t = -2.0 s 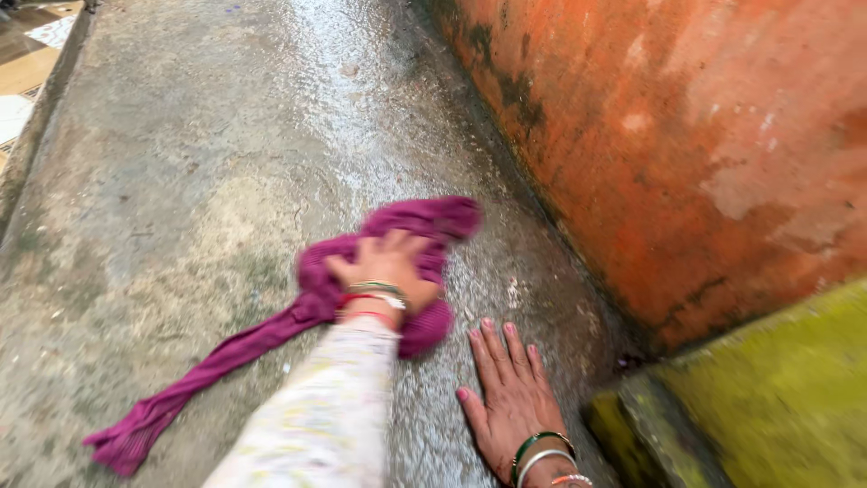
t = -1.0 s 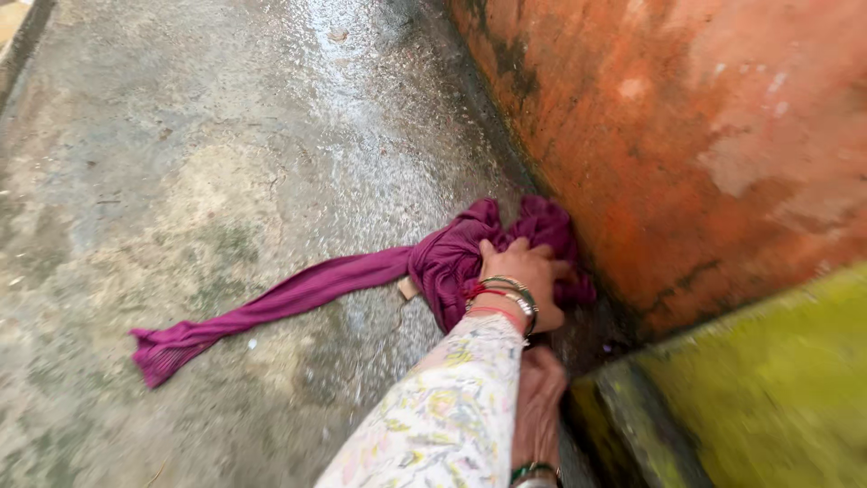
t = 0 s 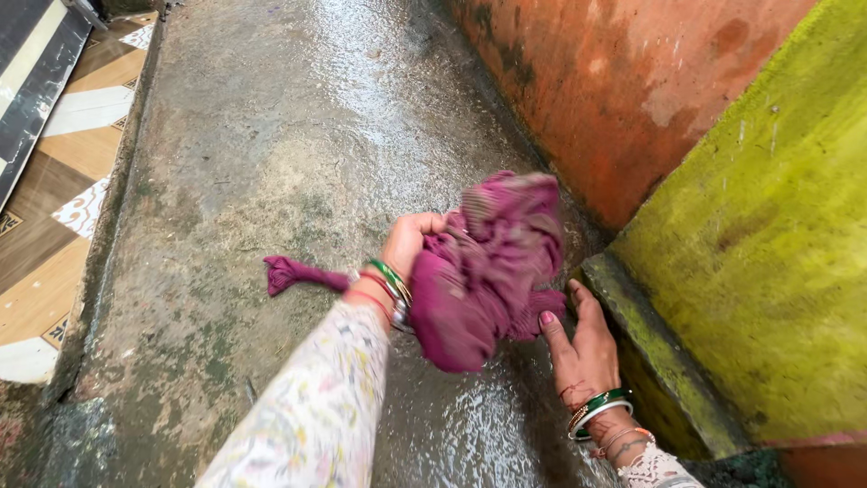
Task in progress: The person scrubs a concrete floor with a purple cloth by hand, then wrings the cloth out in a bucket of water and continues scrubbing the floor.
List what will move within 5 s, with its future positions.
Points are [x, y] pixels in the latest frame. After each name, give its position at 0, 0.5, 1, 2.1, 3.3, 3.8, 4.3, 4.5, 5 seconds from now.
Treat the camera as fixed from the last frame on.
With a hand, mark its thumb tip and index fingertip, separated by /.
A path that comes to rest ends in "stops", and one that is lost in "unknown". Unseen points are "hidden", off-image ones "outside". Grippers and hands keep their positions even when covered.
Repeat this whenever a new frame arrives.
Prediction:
purple cloth: [488, 268] [452, 269] [439, 261] [478, 431] [316, 323] [305, 308] [329, 463] outside outside
left hand: [440, 233]/[462, 225] [480, 329]/[471, 247] [484, 281]/[464, 214] outside/[495, 391] [320, 331]/[296, 271] [302, 324]/[285, 268] outside/[315, 438] outside outside
right hand: [544, 315]/[576, 281] [460, 282]/[471, 231] [452, 240]/[466, 206] [493, 466]/[497, 364] [302, 358]/[306, 271] [301, 346]/[304, 265] outside/[342, 424] outside [376, 344]/[374, 345]

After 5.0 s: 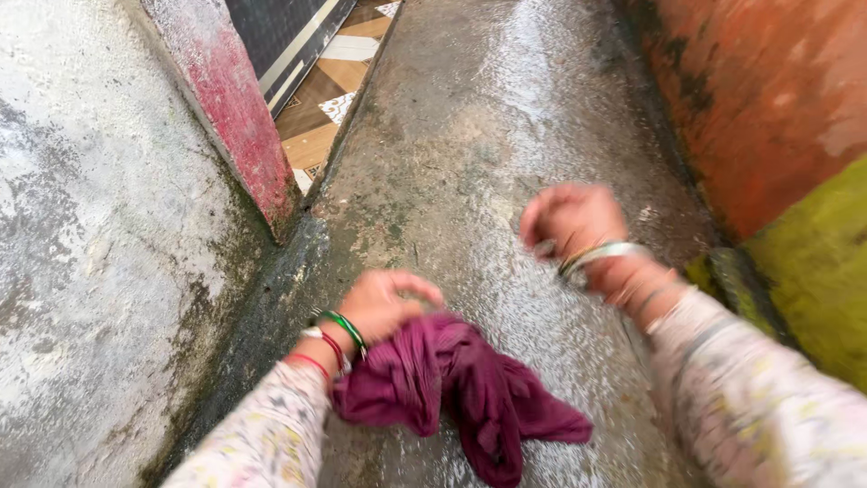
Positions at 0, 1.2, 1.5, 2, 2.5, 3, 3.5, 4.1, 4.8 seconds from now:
purple cloth: [454, 386] [425, 212] [388, 230] [337, 329] [346, 395] [431, 251] [450, 241] [466, 271] [507, 384]
left hand: [423, 311]/[434, 303] [429, 194]/[416, 152] [380, 223]/[359, 184] [328, 342]/[287, 298] [372, 333]/[354, 314] [363, 244]/[351, 194] [461, 258]/[460, 204] [469, 300]/[482, 239] [510, 377]/[528, 341]
right hand: [541, 232]/[539, 232] [472, 301]/[493, 258] [470, 296]/[489, 254] [449, 362]/[465, 300] [394, 398]/[394, 284] [527, 226]/[525, 191] [477, 249]/[496, 212] [505, 300]/[522, 269] [588, 418]/[599, 385]

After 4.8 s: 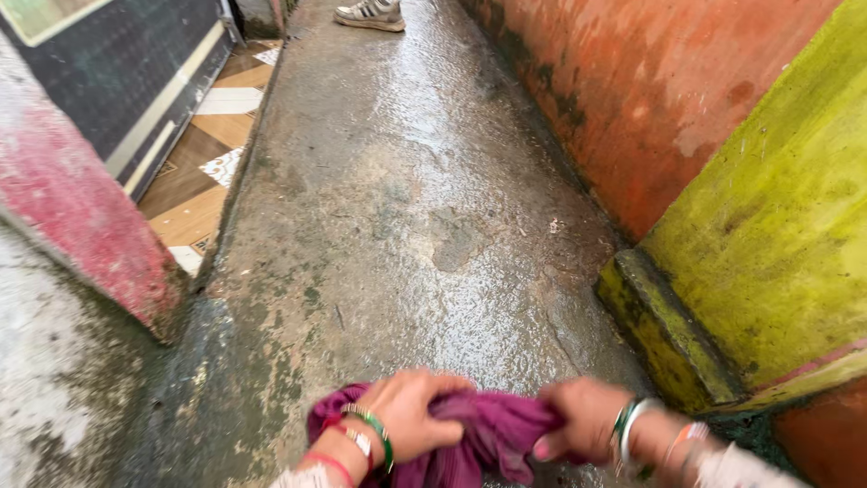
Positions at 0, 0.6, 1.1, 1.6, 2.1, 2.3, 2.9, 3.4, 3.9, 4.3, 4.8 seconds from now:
purple cloth: [458, 434] [482, 278] [493, 266] [532, 351] [521, 423] [551, 428] [495, 318] [479, 276] [493, 337] [514, 428] [462, 288]
left hand: [458, 428]/[471, 383] [492, 310]/[480, 259] [490, 287]/[481, 247] [538, 401]/[529, 338] [521, 451]/[538, 408] [491, 370]/[490, 364] [490, 354]/[483, 314] [475, 283]/[473, 255] [484, 376]/[489, 326] outside/[530, 445] [499, 292]/[501, 265]
right hand: [542, 449]/[546, 409] [508, 296]/[509, 255] [515, 276]/[526, 249] [572, 375]/[582, 343] [616, 479]/[612, 425] [636, 457]/[636, 459] [508, 366]/[505, 311] [489, 282]/[497, 257] [502, 381]/[510, 330] [586, 448]/[594, 389] [580, 429]/[618, 377]

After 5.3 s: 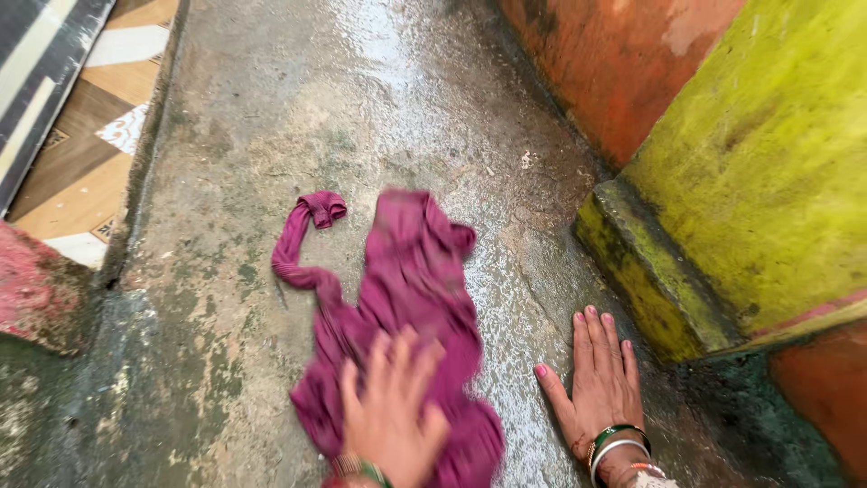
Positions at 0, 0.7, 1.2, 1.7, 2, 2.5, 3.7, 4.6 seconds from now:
purple cloth: [400, 332] [478, 246] [486, 295] [361, 372] [338, 296] [292, 230] [272, 273] [339, 288]
left hand: [434, 412]/[431, 349] [552, 240]/[544, 200] [546, 382]/[544, 318] [336, 462]/[351, 404] [326, 315]/[317, 271] [306, 253]/[285, 216] [331, 414]/[307, 301] [434, 378]/[412, 311]
right hand: [540, 364]/[583, 307] [548, 379]/[602, 323] [532, 403]/[584, 310] [455, 363]/[487, 294] [456, 349]/[493, 301] [477, 349]/[487, 312] [447, 450]/[482, 407] [531, 476]/[531, 436]

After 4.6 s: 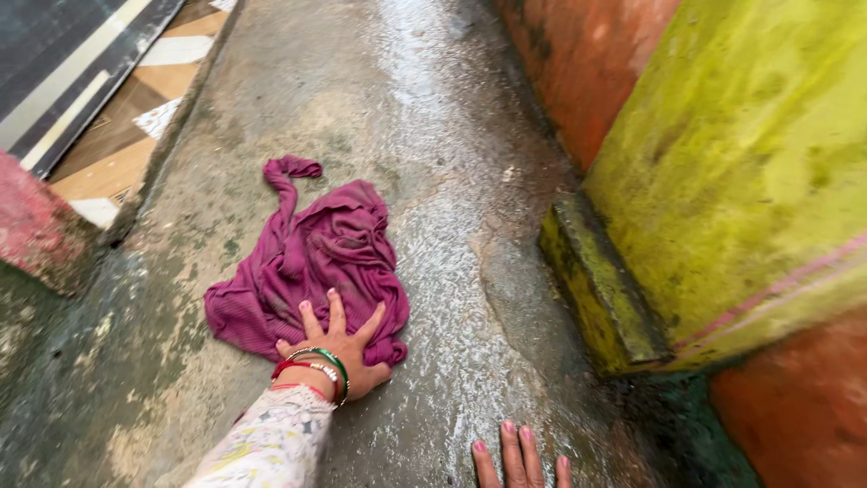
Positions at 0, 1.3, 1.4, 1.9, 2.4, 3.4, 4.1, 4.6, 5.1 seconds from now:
purple cloth: [318, 278] [458, 454] [457, 462] outside [389, 375] outside [356, 422] [233, 380] outside
left hand: [390, 372]/[383, 308] outside outside [286, 469]/[227, 420] [387, 443]/[407, 365] outside [337, 482]/[374, 384] [212, 424]/[221, 355] outside
right hand: [475, 485]/[480, 444] outside/[591, 458] outside/[604, 431] outside/[587, 398] [390, 457]/[403, 358] outside outside/[393, 404] [242, 454]/[253, 358] outside

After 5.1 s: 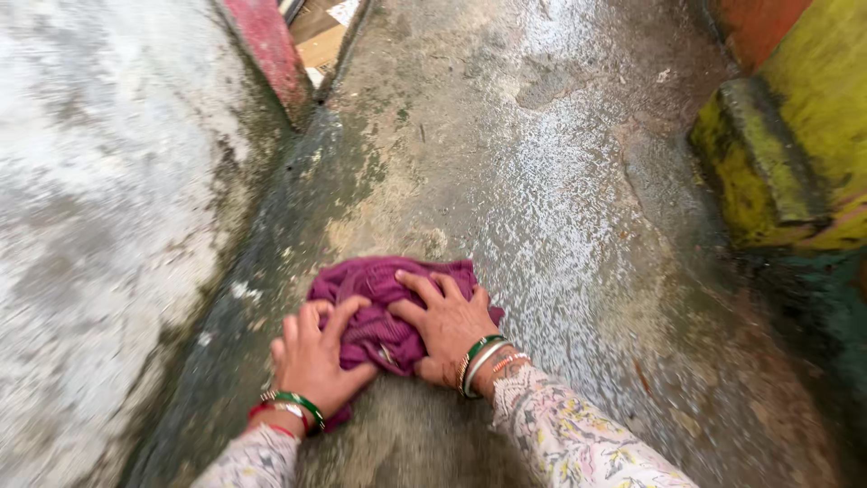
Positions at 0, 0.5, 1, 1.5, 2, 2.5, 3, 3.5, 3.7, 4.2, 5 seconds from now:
purple cloth: [390, 312] [407, 433] [412, 299] [463, 228] [634, 268] [604, 337] [711, 347] outside outside [754, 408] outside
left hand: [374, 371]/[363, 299] [405, 446]/[400, 379] [423, 384]/[391, 277] [518, 221]/[484, 173] [688, 311]/[704, 252] [654, 381]/[669, 318] [798, 398]/[807, 339] outside [801, 423]/[807, 441] outside/[766, 408] outside
right hand: [423, 365]/[396, 309] [448, 426]/[446, 376] [550, 304]/[575, 245] [613, 360]/[635, 291] [681, 327]/[713, 288] [793, 451]/[858, 393] [832, 471]/outside outside outside [726, 479]/[741, 366] outside/[806, 465]

